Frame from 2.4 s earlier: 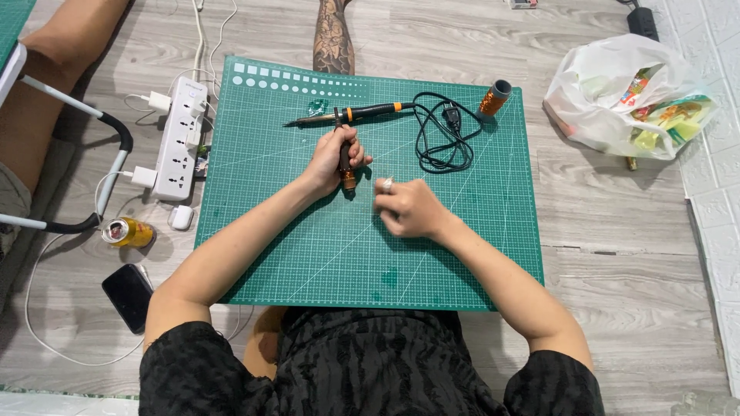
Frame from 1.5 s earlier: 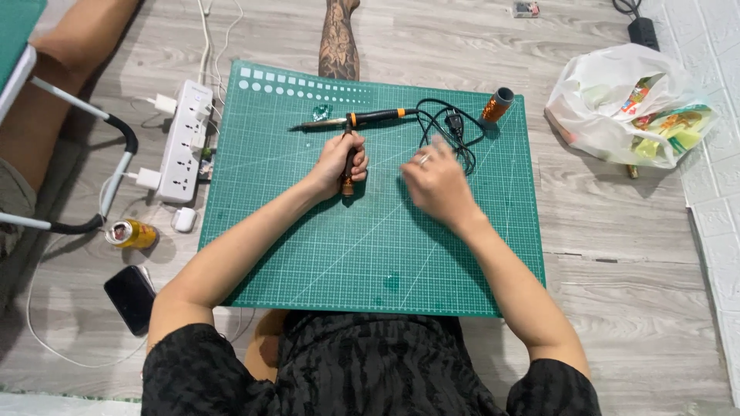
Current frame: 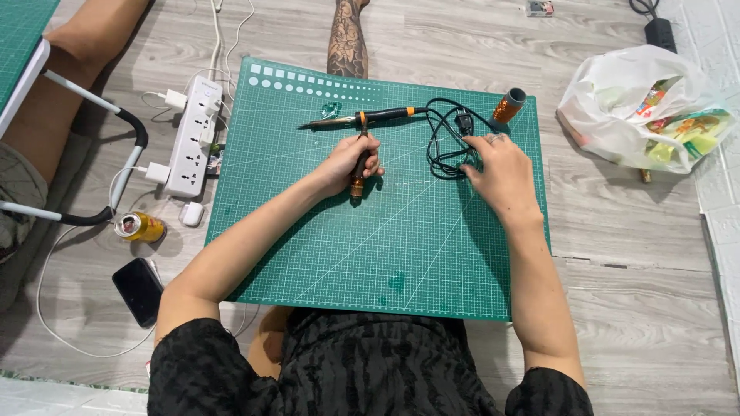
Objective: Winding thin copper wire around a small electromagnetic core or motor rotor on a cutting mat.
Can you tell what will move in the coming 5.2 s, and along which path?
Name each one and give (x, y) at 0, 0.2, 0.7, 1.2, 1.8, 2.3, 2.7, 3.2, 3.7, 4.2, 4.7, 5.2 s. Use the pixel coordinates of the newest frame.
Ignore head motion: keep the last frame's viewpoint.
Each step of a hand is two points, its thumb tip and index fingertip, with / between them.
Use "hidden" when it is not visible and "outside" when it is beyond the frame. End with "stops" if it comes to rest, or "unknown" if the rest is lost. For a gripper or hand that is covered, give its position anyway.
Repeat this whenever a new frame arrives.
left hand: (377, 140)/(371, 150) (380, 143)/(372, 151) (377, 139)/(371, 150) (372, 134)/(367, 144) (368, 131)/(365, 141) (361, 127)/(359, 139) stops
right hand: (468, 169)/(467, 141) (471, 167)/(472, 135) (382, 200)/(382, 185) (374, 213)/(373, 207) (372, 220)/(376, 218) (376, 196)/(381, 197) (372, 200)/(378, 192) (398, 179)/(387, 183) (371, 195)/(374, 180) (365, 207)/(367, 210) (406, 166)/(404, 171) (410, 175)/(394, 167)

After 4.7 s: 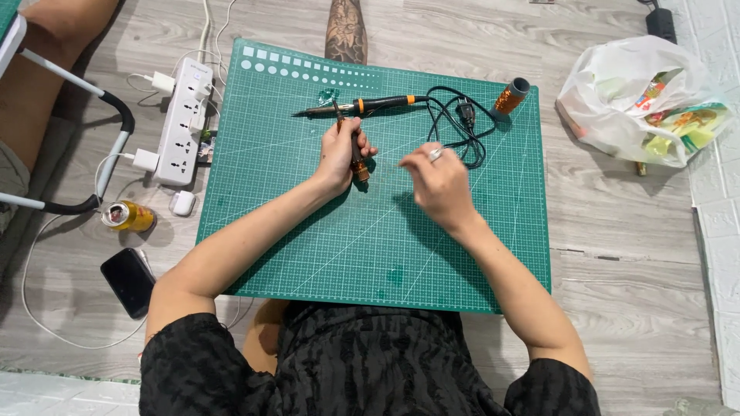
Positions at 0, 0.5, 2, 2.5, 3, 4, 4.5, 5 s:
right hand: (407, 159)/(404, 164) (410, 168)/(394, 159) (392, 168)/(383, 166) (382, 181)/(378, 185) (387, 178)/(381, 161) (433, 148)/(424, 153) (386, 172)/(384, 176) (417, 156)/(411, 160)

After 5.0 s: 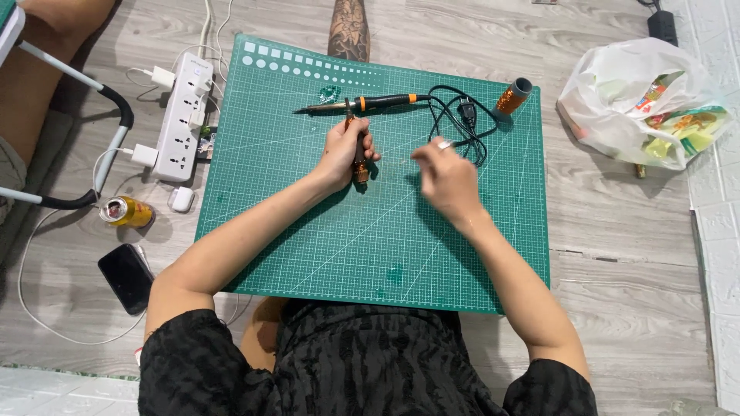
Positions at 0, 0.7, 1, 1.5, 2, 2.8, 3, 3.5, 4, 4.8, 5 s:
black and orange screwdriver: (358, 148) (252, 114) (197, 125) (210, 133) (347, 185) (361, 186) (362, 181) (381, 185) (385, 196) stops
left hand: (365, 118)/(363, 129) (275, 84)/(261, 97) (221, 100)/(199, 121) (232, 104)/(223, 115) (370, 173)/(362, 173) (384, 176)/(376, 181) (385, 177)/(379, 184) (400, 183)/(394, 175) (403, 200)/(400, 191) stops
right hand: (420, 155)/(414, 159) (443, 174)/(468, 178) (481, 133)/(477, 150) (481, 173)/(480, 146) (454, 166)/(437, 145) (390, 187)/(387, 186) (397, 183)/(392, 179) (405, 183)/(401, 184) (413, 185)/(413, 181) (413, 175)/(413, 178) (413, 173)/(412, 178)

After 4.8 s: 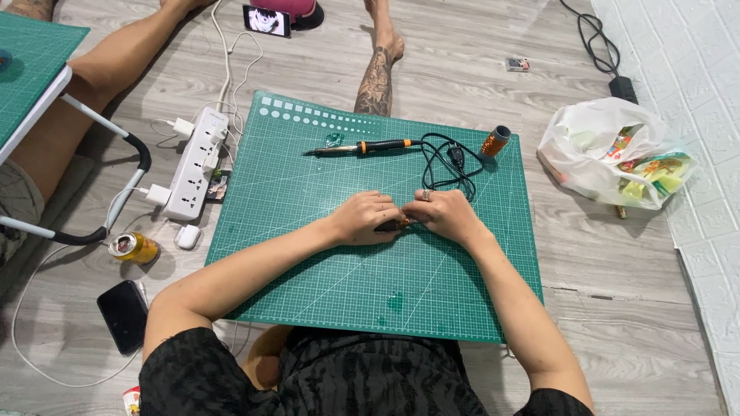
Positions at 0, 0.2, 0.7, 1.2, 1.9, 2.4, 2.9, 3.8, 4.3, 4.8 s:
black and orange screwdriver: (386, 224) (387, 227) (387, 219) (386, 217) (383, 195) (390, 205) (396, 216) (387, 197) (392, 199) (396, 210)
left hand: (399, 228)/(398, 220) (400, 230)/(400, 223) (402, 219)/(395, 212) (403, 225)/(389, 207) (394, 202)/(390, 183) (401, 211)/(400, 192) (402, 223)/(405, 205) (397, 203)/(394, 186) (400, 207)/(399, 188) (404, 218)/(406, 200)
right hand: (410, 207)/(410, 210) (410, 205)/(409, 210) (404, 209)/(409, 207) (406, 213)/(408, 212) (404, 204)/(401, 202) (414, 200)/(410, 197) (419, 194)/(420, 195) (422, 199)/(413, 204) (418, 207)/(414, 206) (420, 200)/(417, 198)

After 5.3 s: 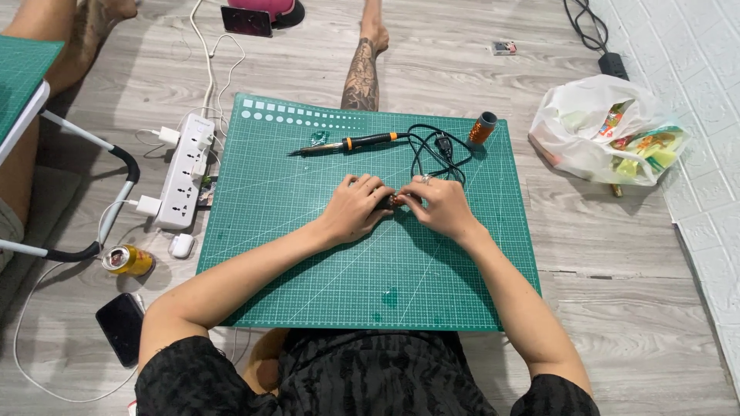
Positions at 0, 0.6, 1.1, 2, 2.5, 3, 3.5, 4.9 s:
black and orange screwdriver: (382, 202) (374, 191) (386, 207) (383, 204) (384, 204) (382, 205) (384, 205) (374, 188)
left hand: (392, 210)/(392, 192) (386, 195)/(385, 176) (396, 214)/(403, 199) (395, 215)/(398, 190) (393, 210)/(394, 194) (394, 210)/(395, 195) (394, 211)/(395, 195) (387, 189)/(383, 171)

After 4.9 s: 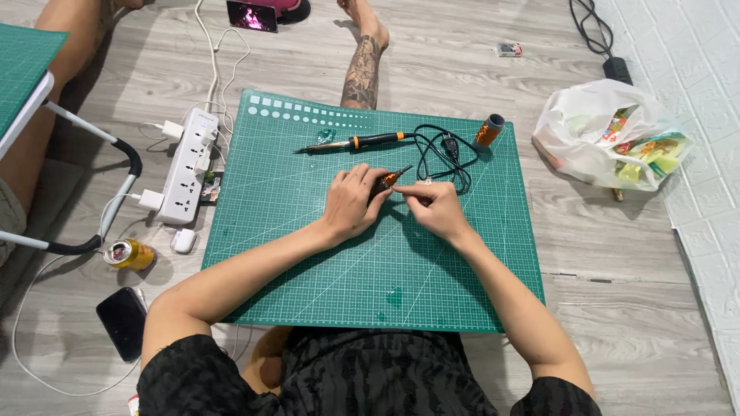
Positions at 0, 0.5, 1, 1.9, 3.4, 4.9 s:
black and orange screwdriver: (378, 187) (394, 207) (394, 209) (381, 188) (386, 195) (392, 211)
left hand: (391, 188)/(387, 170) (402, 215)/(410, 197) (402, 221)/(410, 196) (394, 192)/(395, 171) (395, 199)/(400, 190) (402, 222)/(404, 198)
right hand: (406, 195)/(393, 193) (415, 193)/(412, 190) (415, 192)/(419, 194) (412, 192)/(407, 197) (410, 201)/(405, 199) (409, 197)/(414, 198)

